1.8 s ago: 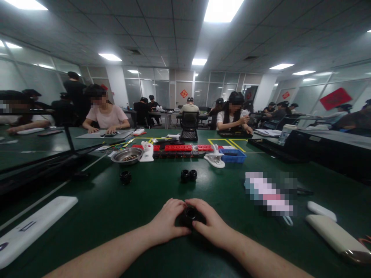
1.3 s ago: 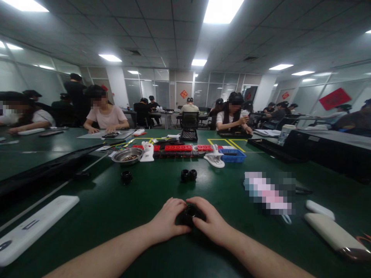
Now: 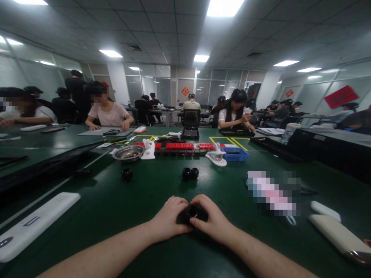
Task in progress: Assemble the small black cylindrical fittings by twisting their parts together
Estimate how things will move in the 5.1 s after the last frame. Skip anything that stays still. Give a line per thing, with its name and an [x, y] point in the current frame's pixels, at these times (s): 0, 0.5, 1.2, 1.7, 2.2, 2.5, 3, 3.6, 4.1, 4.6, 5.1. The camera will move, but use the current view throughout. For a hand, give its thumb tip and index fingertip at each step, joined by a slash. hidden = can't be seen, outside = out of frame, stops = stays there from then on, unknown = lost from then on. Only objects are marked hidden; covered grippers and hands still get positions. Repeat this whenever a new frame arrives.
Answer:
right hand: [195, 220]/[191, 208] [194, 218]/[192, 208] [197, 219]/[188, 203] [197, 220]/[189, 205] [197, 220]/[189, 203] [195, 219]/[191, 207] [197, 220]/[190, 206] [197, 220]/[189, 204] [197, 219]/[188, 204] [195, 215]/[191, 202] [197, 218]/[189, 201]

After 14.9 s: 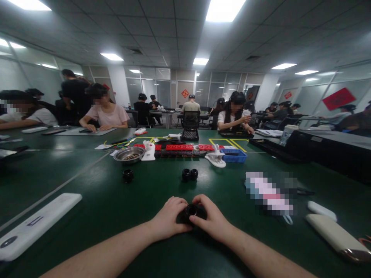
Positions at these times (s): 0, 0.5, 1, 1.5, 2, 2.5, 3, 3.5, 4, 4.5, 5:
left hand: [190, 231]/[191, 213] [190, 230]/[191, 213] [190, 231]/[191, 213] [190, 231]/[191, 212] [190, 231]/[191, 212] [190, 231]/[191, 212] [190, 231]/[191, 211] [191, 227]/[190, 210] [192, 226]/[190, 209] [190, 223]/[189, 209] [189, 223]/[189, 209]

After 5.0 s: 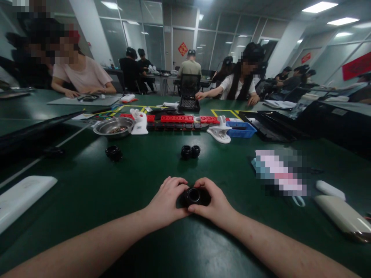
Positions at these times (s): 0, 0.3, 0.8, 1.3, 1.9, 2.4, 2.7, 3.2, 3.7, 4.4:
right hand: [191, 207]/[196, 189] [194, 206]/[191, 183] [192, 207]/[193, 186] [192, 206]/[194, 186] [195, 203]/[194, 188] [195, 201]/[194, 188] [194, 202]/[194, 184] [196, 202]/[195, 183] [197, 202]/[193, 181] [194, 204]/[193, 188]

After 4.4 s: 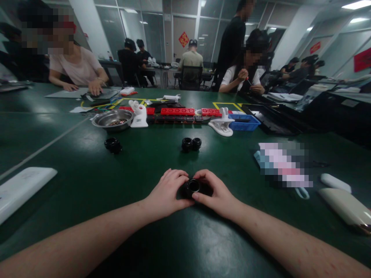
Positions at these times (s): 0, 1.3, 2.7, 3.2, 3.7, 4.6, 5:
black cylindrical fitting: [192, 188] [136, 148] hidden [115, 149] stops
black cylindrical fitting: [187, 144] [187, 144] [187, 144] [187, 144] [188, 145] [192, 191] [193, 193]
black cylindrical fitting: [113, 145] [113, 145] [100, 145] [98, 148] stops
left hand: [194, 201]/[191, 186] [146, 152]/[132, 152] [131, 147]/[132, 145] [165, 146]/[161, 134] [194, 150]/[185, 144] [193, 207]/[193, 190] [195, 210]/[194, 193]
right hand: [195, 195]/[194, 179] [196, 196]/[196, 170] [196, 198]/[192, 175] [195, 198]/[191, 176] [196, 198]/[191, 176] [197, 202]/[195, 181] [192, 204]/[196, 176]

